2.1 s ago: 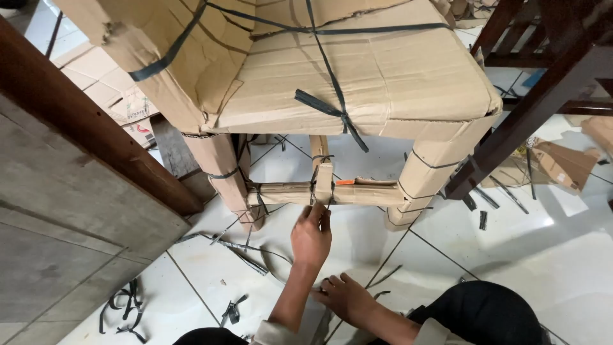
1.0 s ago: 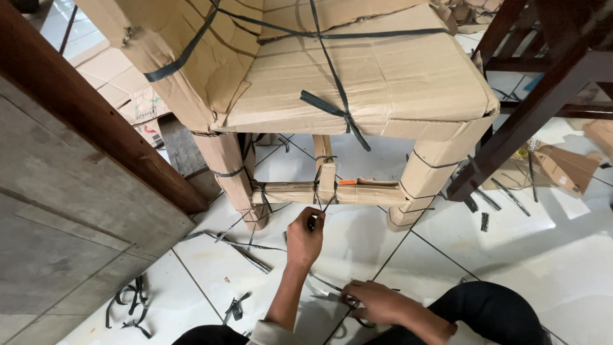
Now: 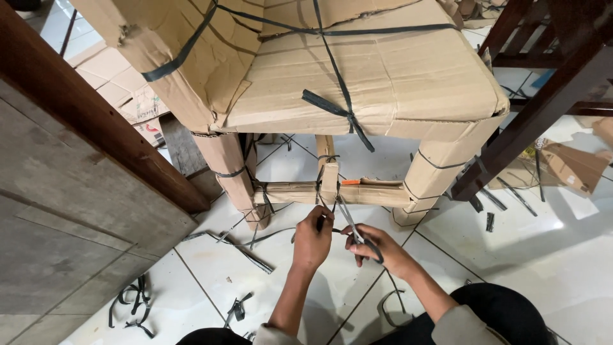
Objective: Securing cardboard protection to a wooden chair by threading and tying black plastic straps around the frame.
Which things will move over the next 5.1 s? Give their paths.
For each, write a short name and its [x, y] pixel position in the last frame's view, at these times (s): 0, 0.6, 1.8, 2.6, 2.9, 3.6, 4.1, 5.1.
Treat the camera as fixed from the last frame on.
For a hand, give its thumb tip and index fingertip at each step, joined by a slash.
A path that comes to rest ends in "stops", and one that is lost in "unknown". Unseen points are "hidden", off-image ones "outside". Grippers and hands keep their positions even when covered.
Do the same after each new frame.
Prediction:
black-handled scissors: [358, 238] [359, 238] [335, 228] [338, 267] [344, 287] [326, 300] stops
short black strap offcut: hidden hidden [314, 209] [306, 224] [312, 246] [313, 246] [306, 247] [291, 248]
left hand: [327, 220]/[333, 221] [316, 216]/[322, 218] [313, 229]/[315, 237] [297, 233]/[310, 230] [317, 271]/[319, 271] [316, 279]/[313, 275] [319, 231]/[328, 233] [325, 272]/[328, 268]
right hand: [351, 249]/[342, 231] [353, 249]/[345, 237] [325, 250]/[327, 231] [345, 284]/[335, 250] [355, 305]/[344, 258] [342, 282]/[343, 268] [335, 257]/[327, 242] [329, 232]/[322, 227]

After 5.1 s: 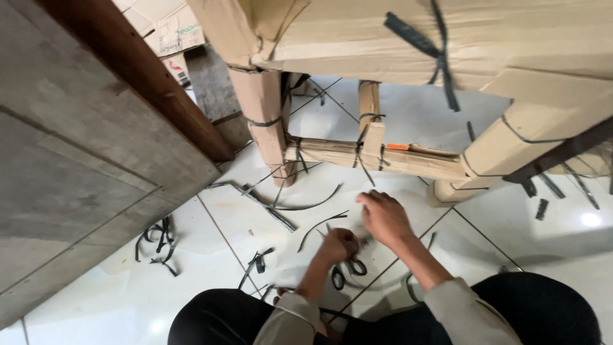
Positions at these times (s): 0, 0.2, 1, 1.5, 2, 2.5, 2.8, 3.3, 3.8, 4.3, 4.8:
black plastic strap: [275, 208] [275, 208] [379, 215] [393, 217] [401, 218] [407, 218] [407, 214] [398, 226] [390, 229] [409, 215] [471, 214]
long curved black strap: hidden hidden hidden hidden hidden hidden hidden [387, 233] [448, 248] [395, 239] [387, 228]
left hand: [354, 247]/[356, 243] [360, 248]/[358, 253] [356, 224]/[358, 227] [377, 226]/[379, 221] [388, 221]/[388, 218] [395, 217]/[396, 217] [386, 213]/[386, 212] [362, 241]/[359, 240] [378, 226]/[381, 224] [381, 211]/[377, 226] [325, 229]/[317, 230]
right hand: [367, 209]/[359, 203] [334, 209]/[318, 202] [439, 203]/[441, 208] [396, 211]/[393, 207] [398, 215]/[396, 210] [409, 216]/[401, 219] [417, 208]/[409, 210] [412, 240]/[420, 225] [393, 230]/[384, 227] [420, 200]/[417, 215] [481, 189]/[468, 201]

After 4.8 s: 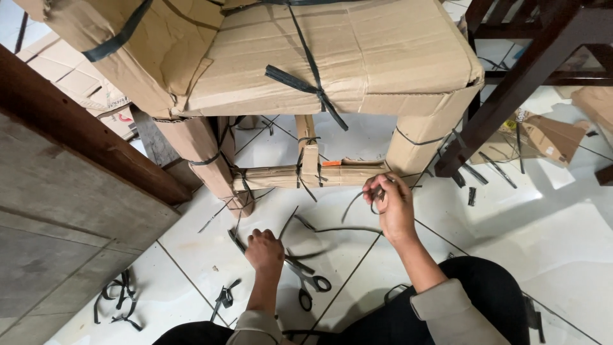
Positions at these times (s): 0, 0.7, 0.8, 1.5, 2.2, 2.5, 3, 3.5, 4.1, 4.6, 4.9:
black plastic strap: [365, 196] [365, 198] [367, 201] [352, 213] [374, 197] [377, 178] [368, 148] [367, 158] [373, 152] [371, 145] [376, 152]
long curved black strap: [335, 229] [304, 228] stops
left hand: [276, 241]/[270, 244] [359, 206]/[365, 203] [359, 205]/[368, 208] [353, 221]/[353, 225] [368, 202]/[367, 204] [372, 201]/[370, 188] [377, 192]/[371, 162] [374, 193]/[371, 164] [377, 193]/[374, 165] [376, 200]/[367, 172] [378, 200]/[370, 172]
right hand: [382, 175]/[375, 187] [384, 196]/[358, 190] [389, 194]/[365, 192] [358, 217]/[352, 205] [385, 201]/[382, 195] [384, 176]/[387, 155] [374, 160]/[384, 138] [372, 161]/[374, 142] [374, 173]/[372, 152] [366, 165]/[373, 151] [367, 165]/[374, 167]

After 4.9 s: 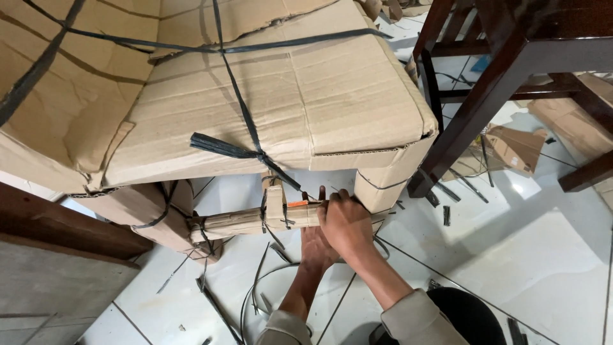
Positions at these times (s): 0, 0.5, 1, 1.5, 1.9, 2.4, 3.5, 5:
black plastic strap: [335, 190] [336, 193] [347, 200] [357, 224] [356, 226] [349, 227] [350, 222] [340, 232]
left hand: [344, 238]/[334, 208] [344, 236]/[338, 216] [342, 248]/[338, 229] [355, 260]/[356, 239] [360, 255]/[360, 239] [347, 232]/[354, 226] [350, 222]/[358, 223] [347, 236]/[351, 232]
right hand: [325, 209]/[334, 209] [326, 216]/[331, 213] [356, 237]/[352, 209] [364, 241]/[357, 216] [357, 244]/[354, 223] [350, 227]/[352, 229] [359, 225]/[349, 224] [351, 227]/[341, 215]

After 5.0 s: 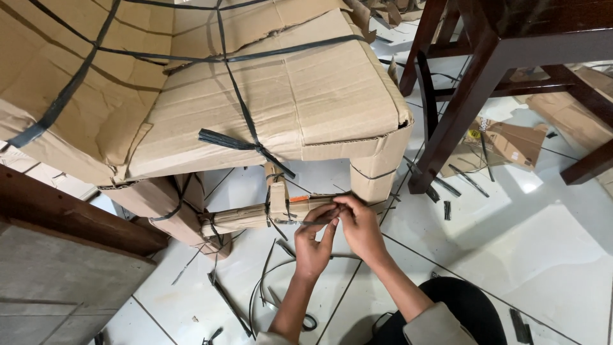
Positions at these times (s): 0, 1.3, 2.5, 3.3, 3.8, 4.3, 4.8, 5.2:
black plastic strap: [330, 218] [336, 215] [350, 201] [345, 207] [345, 199] [332, 194] [332, 204] [329, 208]
left hand: [336, 220]/[340, 216] [340, 232]/[343, 224] [340, 198]/[343, 199] [329, 188]/[333, 192] [337, 206]/[339, 203] [336, 211]/[338, 210] [335, 212]/[336, 209] [334, 210]/[340, 205]
right hand: [342, 213]/[332, 202] [344, 228]/[341, 214] [355, 207]/[346, 213] [352, 218]/[349, 216] [345, 212]/[347, 212] [347, 209]/[332, 188] [339, 216]/[340, 201] [340, 212]/[340, 209]

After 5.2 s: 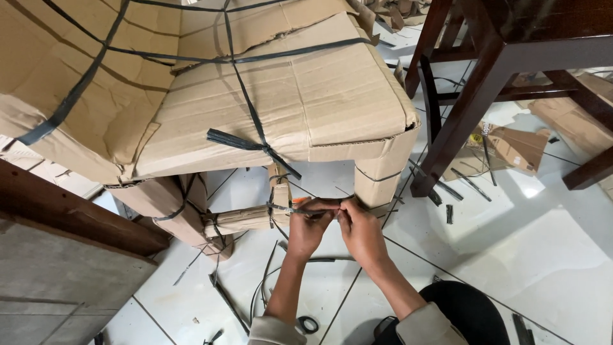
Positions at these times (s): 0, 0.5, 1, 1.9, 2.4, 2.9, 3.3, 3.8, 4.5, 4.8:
black-handled scissors: [305, 324] [305, 324] [305, 324] [305, 324] [305, 324] [305, 324] [290, 333] [327, 268] [329, 270] [326, 262]
black plastic strap: [330, 211] [332, 215] [339, 204] [342, 202] [342, 201] [330, 215] [325, 217] stops
left hand: [335, 213]/[342, 208] [335, 213]/[341, 209] [335, 206]/[340, 207] [328, 192]/[332, 193] [331, 185]/[337, 180] [319, 232]/[320, 220] [310, 232]/[311, 227] [302, 234]/[303, 234] [297, 238]/[300, 237] [298, 239]/[301, 239]
right hand: [341, 215]/[341, 212] [343, 210]/[335, 210] [348, 212]/[346, 213] [354, 214]/[349, 217] [358, 222]/[353, 219] [291, 324]/[304, 301] [299, 336]/[306, 309] [345, 272]/[341, 252] [326, 277]/[333, 266] [328, 265]/[325, 255]

